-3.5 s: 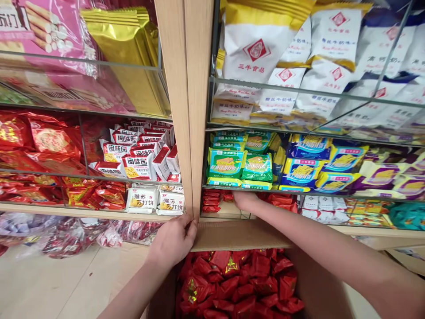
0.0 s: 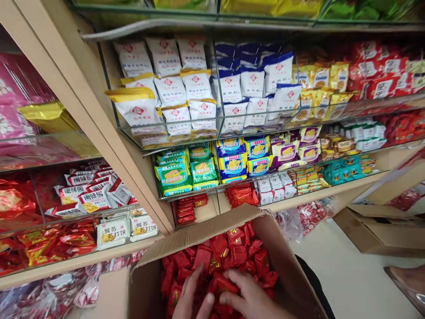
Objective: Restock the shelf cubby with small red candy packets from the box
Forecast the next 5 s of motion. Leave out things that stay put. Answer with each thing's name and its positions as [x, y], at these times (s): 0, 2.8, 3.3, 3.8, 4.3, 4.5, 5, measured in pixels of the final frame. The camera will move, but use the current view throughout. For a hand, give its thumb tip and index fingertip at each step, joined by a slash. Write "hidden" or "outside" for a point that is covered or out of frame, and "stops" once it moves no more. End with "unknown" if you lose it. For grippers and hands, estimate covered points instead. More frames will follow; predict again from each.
small red candy packet: hidden hidden hidden [230, 259] [212, 295] [210, 296] [213, 294]
left hand: [210, 290]/[209, 274] [165, 239]/[167, 242] [167, 239]/[167, 245] [164, 243]/[168, 238] [206, 279]/[201, 277] [195, 275]/[196, 278] [196, 271]/[198, 286]
right hand: [223, 300]/[220, 288] [196, 213]/[199, 210] [236, 283]/[221, 267] [235, 275]/[231, 279] [219, 280]/[220, 285] [219, 271]/[222, 284] [226, 266]/[227, 280]

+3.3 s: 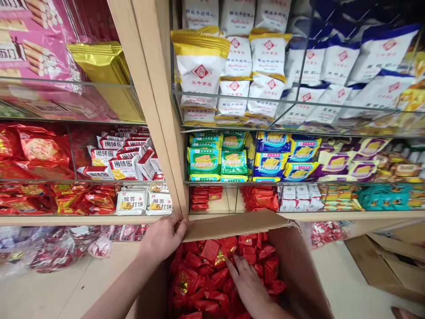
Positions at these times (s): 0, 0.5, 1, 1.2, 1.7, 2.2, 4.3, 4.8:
small red candy packet: hidden [240, 255] [230, 291] [228, 291] [231, 290] [232, 301] hidden hidden
left hand: [184, 221]/[181, 226] [183, 224]/[185, 219] [226, 274]/[219, 269] [216, 266]/[212, 268] [216, 262]/[214, 276] outside/[242, 284] [183, 219]/[185, 221] [184, 218]/[184, 222]
right hand: [241, 278]/[227, 259] [243, 272]/[238, 274] [239, 278]/[237, 281] [239, 268]/[238, 281] [247, 265]/[244, 279] [242, 287]/[241, 293] unknown

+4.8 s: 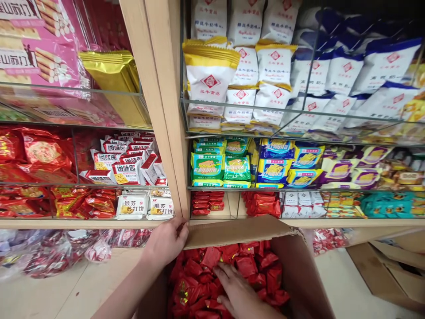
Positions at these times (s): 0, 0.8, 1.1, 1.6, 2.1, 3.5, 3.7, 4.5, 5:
small red candy packet: hidden [238, 289] [237, 286] [241, 289] [226, 311] hidden hidden hidden hidden
left hand: [186, 224]/[187, 228] [232, 281]/[230, 294] [229, 264]/[228, 280] [230, 270]/[228, 280] [216, 267]/[243, 284] [195, 226]/[195, 228] stops
right hand: [223, 300]/[214, 272] [234, 297]/[232, 283] [249, 259]/[245, 276] [260, 262]/[257, 279] [251, 299]/[246, 304] [219, 204]/[221, 201] [218, 204]/[220, 202] [217, 206]/[219, 203] outside/[210, 299]

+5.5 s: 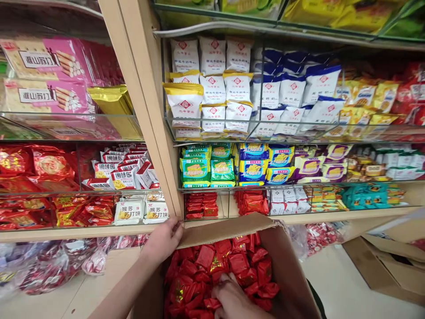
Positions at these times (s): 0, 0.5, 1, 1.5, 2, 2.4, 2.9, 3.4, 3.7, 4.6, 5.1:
small red candy packet: [212, 302] [221, 282] [221, 281] [223, 274] [223, 291] [226, 287] [208, 208] [208, 209] [208, 210] hidden hidden
left hand: [182, 224]/[185, 224] [215, 264]/[215, 266] [207, 260]/[206, 274] [206, 254]/[206, 252] [206, 264]/[207, 279] [210, 263]/[214, 271] [180, 221]/[180, 228] stops
right hand: [217, 318]/[215, 309] [228, 263]/[229, 265] [235, 255]/[230, 265] [241, 250]/[231, 252] [236, 267]/[227, 261] [229, 287]/[219, 269] [214, 211]/[211, 208] [208, 215]/[208, 210] [208, 216]/[210, 213] [195, 218]/[198, 214] [232, 309]/[221, 284]

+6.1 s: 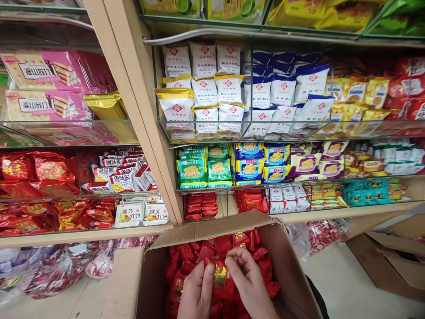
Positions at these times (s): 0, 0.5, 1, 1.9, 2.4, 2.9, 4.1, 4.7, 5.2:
small red candy packet: hidden hidden hidden hidden hidden hidden [232, 266] [225, 271] [217, 261]
left hand: [214, 266]/[219, 279] [216, 259]/[220, 277] [210, 263]/[212, 283] [173, 228]/[173, 235] [172, 229]/[172, 237] [170, 229]/[170, 236] [172, 227]/[172, 232] [211, 253]/[215, 277] [214, 271]/[211, 271]
right hand: [228, 260]/[226, 259] [239, 251]/[236, 262] [233, 260]/[231, 264] [213, 204]/[215, 203] unknown

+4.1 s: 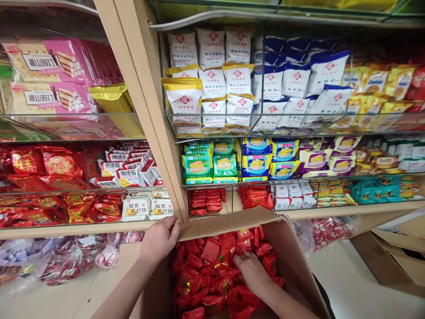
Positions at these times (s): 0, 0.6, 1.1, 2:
small red candy packet: [237, 261] [232, 266] [224, 256] [208, 221]
left hand: [178, 222]/[178, 227] [218, 248]/[222, 271] [221, 265]/[218, 265] [194, 240]/[194, 220]
right hand: [244, 267]/[237, 264] [243, 245]/[241, 256] [239, 249]/[236, 259] [213, 228]/[215, 222]

